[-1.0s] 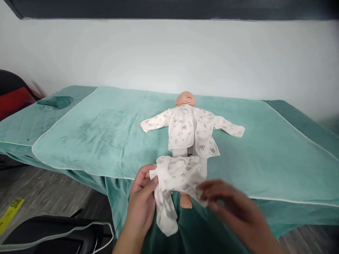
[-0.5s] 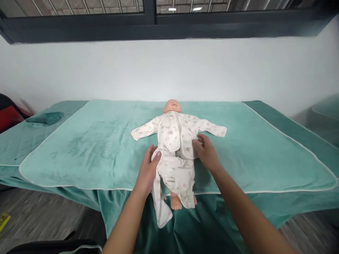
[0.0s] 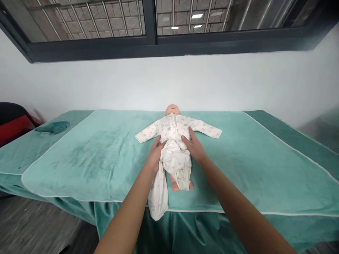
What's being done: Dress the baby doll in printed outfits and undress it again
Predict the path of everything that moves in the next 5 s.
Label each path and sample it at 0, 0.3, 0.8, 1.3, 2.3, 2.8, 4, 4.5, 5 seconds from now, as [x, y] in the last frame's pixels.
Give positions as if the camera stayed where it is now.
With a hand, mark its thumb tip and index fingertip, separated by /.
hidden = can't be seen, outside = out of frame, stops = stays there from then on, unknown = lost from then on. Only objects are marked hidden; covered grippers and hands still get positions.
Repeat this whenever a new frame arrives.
white printed baby pants: [171, 166] [170, 169] [163, 180] [158, 194] [177, 199] [181, 197] [183, 211] [179, 201] [179, 197]
left hand: [168, 143]/[163, 136] [160, 149]/[160, 149] [151, 170]/[151, 167] [151, 191]/[148, 186] [167, 166]/[166, 153] [167, 174]/[168, 168] [169, 201]/[173, 191] [165, 183]/[167, 177] [171, 180]/[176, 174]
right hand: [182, 138]/[188, 128] [191, 151]/[191, 146] [175, 168]/[176, 156] [173, 177]/[172, 170] [189, 180]/[191, 176] [189, 154]/[187, 162] [185, 192]/[174, 189] [190, 185]/[184, 181] [187, 177]/[182, 174]

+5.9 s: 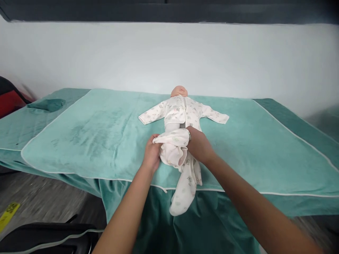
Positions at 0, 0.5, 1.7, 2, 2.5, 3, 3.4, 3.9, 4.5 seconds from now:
white printed baby pants: [180, 159] [178, 160] [190, 172] [192, 175] [191, 158] [196, 159] [193, 159] [197, 155] [200, 156]
left hand: [166, 143]/[161, 139] [165, 137]/[160, 132] [171, 161]/[187, 147] [181, 163]/[194, 148] [184, 137]/[184, 131] [193, 145]/[194, 142] [187, 134]/[189, 132] [196, 136]/[196, 132] [201, 143]/[201, 137]
right hand: [182, 139]/[184, 140] [178, 148]/[179, 143] [202, 171]/[197, 173] [204, 175]/[199, 166] [190, 135]/[189, 136] [195, 134]/[192, 132] [193, 153]/[187, 146] [199, 136]/[195, 136] [203, 141]/[201, 140]

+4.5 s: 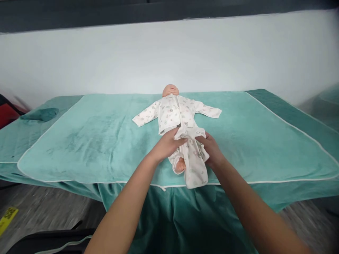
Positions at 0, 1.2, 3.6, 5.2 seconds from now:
white printed baby pants: [191, 152] [187, 170] [192, 148] [193, 149]
left hand: [189, 139]/[191, 134] [181, 152]/[180, 154] [189, 156]/[187, 135] [186, 142]/[188, 129]
right hand: [193, 137]/[192, 136] [196, 166]/[195, 167] [189, 135]/[188, 133] [195, 140]/[191, 135]

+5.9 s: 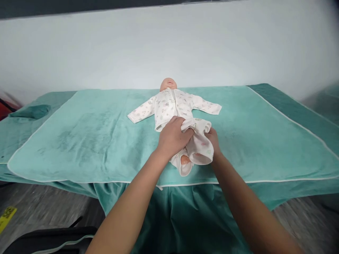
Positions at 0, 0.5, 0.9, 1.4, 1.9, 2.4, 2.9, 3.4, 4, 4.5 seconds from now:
white printed baby pants: [195, 143] [194, 140] [196, 144] [186, 147] [184, 144] [176, 139] [176, 145] [176, 145] [177, 148] [174, 138]
left hand: [187, 129]/[188, 129] [183, 130]/[186, 126] [187, 132]/[195, 123] [168, 148]/[167, 139] [168, 140]/[167, 137] [154, 121]/[155, 122] [169, 124]/[167, 115] unknown

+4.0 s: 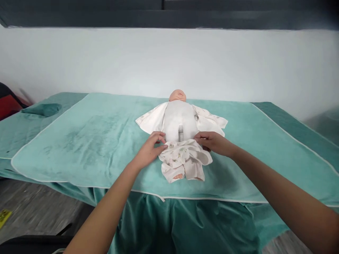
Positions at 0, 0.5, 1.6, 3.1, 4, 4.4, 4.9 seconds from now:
white printed baby pants: [184, 158] [182, 148] [184, 154] [184, 145] [183, 146] stops
left hand: [167, 146]/[165, 146] [163, 122]/[163, 123] [166, 131]/[164, 133] [164, 111]/[163, 114] [163, 127]/[167, 123] [166, 122]/[167, 117] [168, 117]/[166, 116]
right hand: [195, 142]/[195, 146] [191, 132]/[196, 130] [196, 134]/[199, 134] [183, 107]/[185, 108] [192, 122]/[191, 118] [191, 120]/[189, 118] [189, 120]/[187, 115]

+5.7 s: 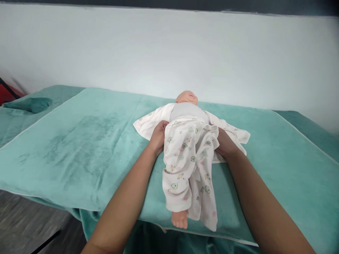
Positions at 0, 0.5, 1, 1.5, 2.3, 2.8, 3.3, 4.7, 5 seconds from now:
white printed baby pants: [190, 164] [187, 166] [190, 168] [189, 163] [188, 160] [188, 159] [189, 158] [187, 156] [193, 158]
left hand: [173, 130]/[172, 128] [169, 126]/[170, 123] [174, 126]/[173, 126] [171, 117]/[168, 120] [165, 116]/[167, 118] [169, 122]/[169, 121] [172, 134]/[176, 130] [175, 125]/[179, 122] [178, 124]/[181, 121]

